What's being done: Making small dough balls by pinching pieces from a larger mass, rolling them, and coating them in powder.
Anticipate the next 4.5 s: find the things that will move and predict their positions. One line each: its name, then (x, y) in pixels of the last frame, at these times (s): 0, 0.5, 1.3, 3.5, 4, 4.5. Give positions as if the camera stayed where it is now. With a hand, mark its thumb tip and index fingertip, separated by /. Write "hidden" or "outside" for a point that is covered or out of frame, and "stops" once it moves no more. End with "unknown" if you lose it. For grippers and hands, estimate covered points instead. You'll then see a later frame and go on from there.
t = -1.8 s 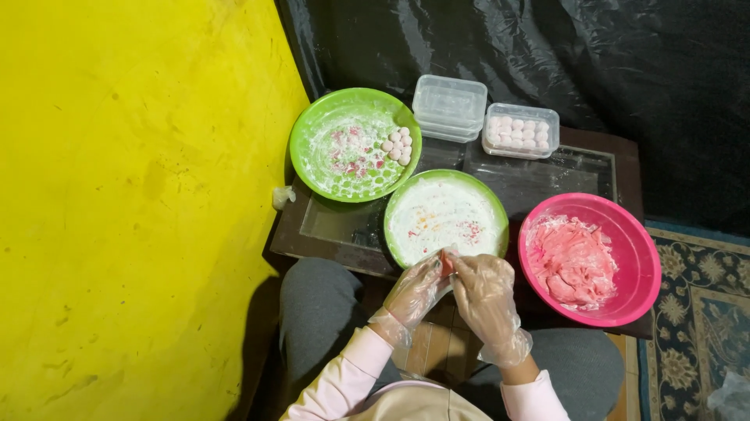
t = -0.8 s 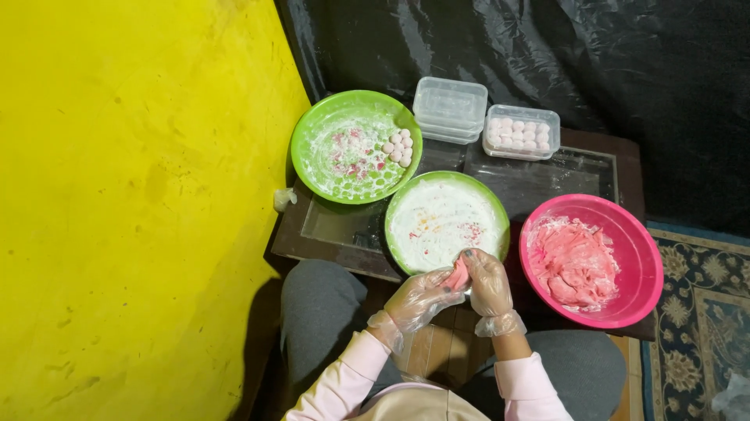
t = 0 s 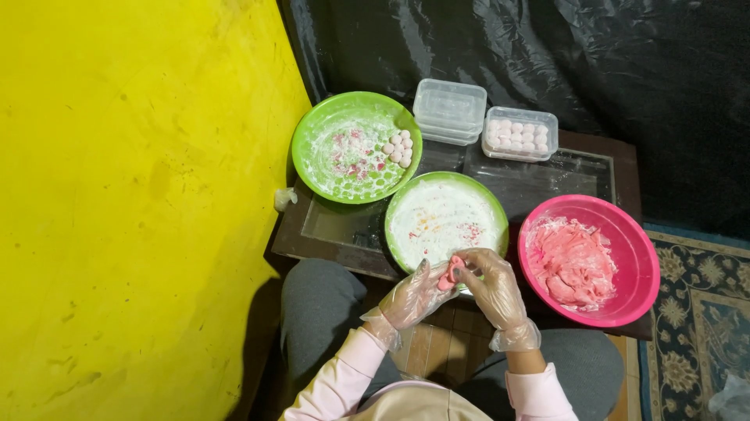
small piece of pink dough: (451, 272) (449, 270) (435, 275) hidden hidden hidden
left hand: (424, 258)/(452, 258) (412, 251)/(451, 247) (410, 249)/(443, 241) (433, 256)/(442, 216) (383, 231)/(443, 219) (398, 247)/(417, 211)
right hand: (453, 272)/(454, 257) (450, 275)/(455, 257) (436, 289)/(434, 259) (418, 248)/(431, 214) (426, 249)/(441, 218) (408, 242)/(428, 207)

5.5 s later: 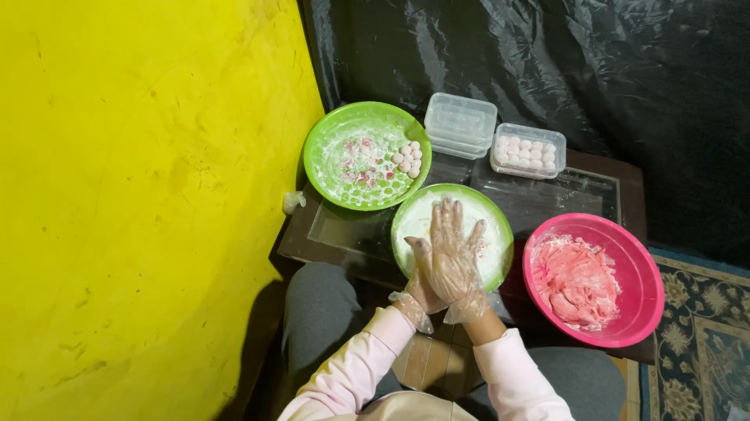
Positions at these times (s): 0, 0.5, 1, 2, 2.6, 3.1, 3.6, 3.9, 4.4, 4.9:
left hand: (408, 228)/(456, 214) (386, 237)/(429, 219) (406, 246)/(429, 215) (404, 243)/(426, 211) (393, 239)/(447, 226) (397, 245)/(455, 238) (395, 255)/(430, 225) (406, 249)/(431, 219) (388, 231)/(448, 224) (408, 241)/(437, 217)
right hand: (426, 238)/(445, 207) (426, 267)/(442, 231) (415, 238)/(434, 207) (418, 246)/(436, 211) (423, 267)/(442, 233) (435, 236)/(451, 206) (417, 267)/(432, 231) (425, 239)/(442, 207) (437, 257)/(449, 227) (424, 234)/(440, 205)

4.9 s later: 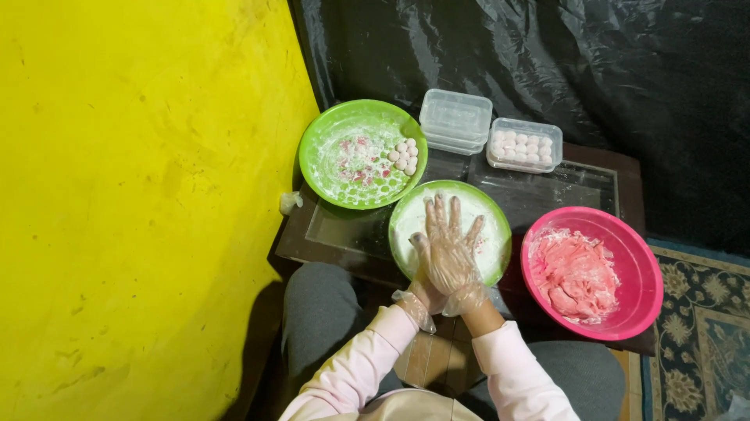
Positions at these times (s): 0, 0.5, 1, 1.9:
left hand: (405, 240)/(434, 215) (395, 246)/(431, 222) (442, 244)/(458, 244) (436, 244)/(439, 235)
right hand: (420, 232)/(436, 203) (420, 251)/(438, 221) (437, 226)/(455, 202) (429, 280)/(442, 254)

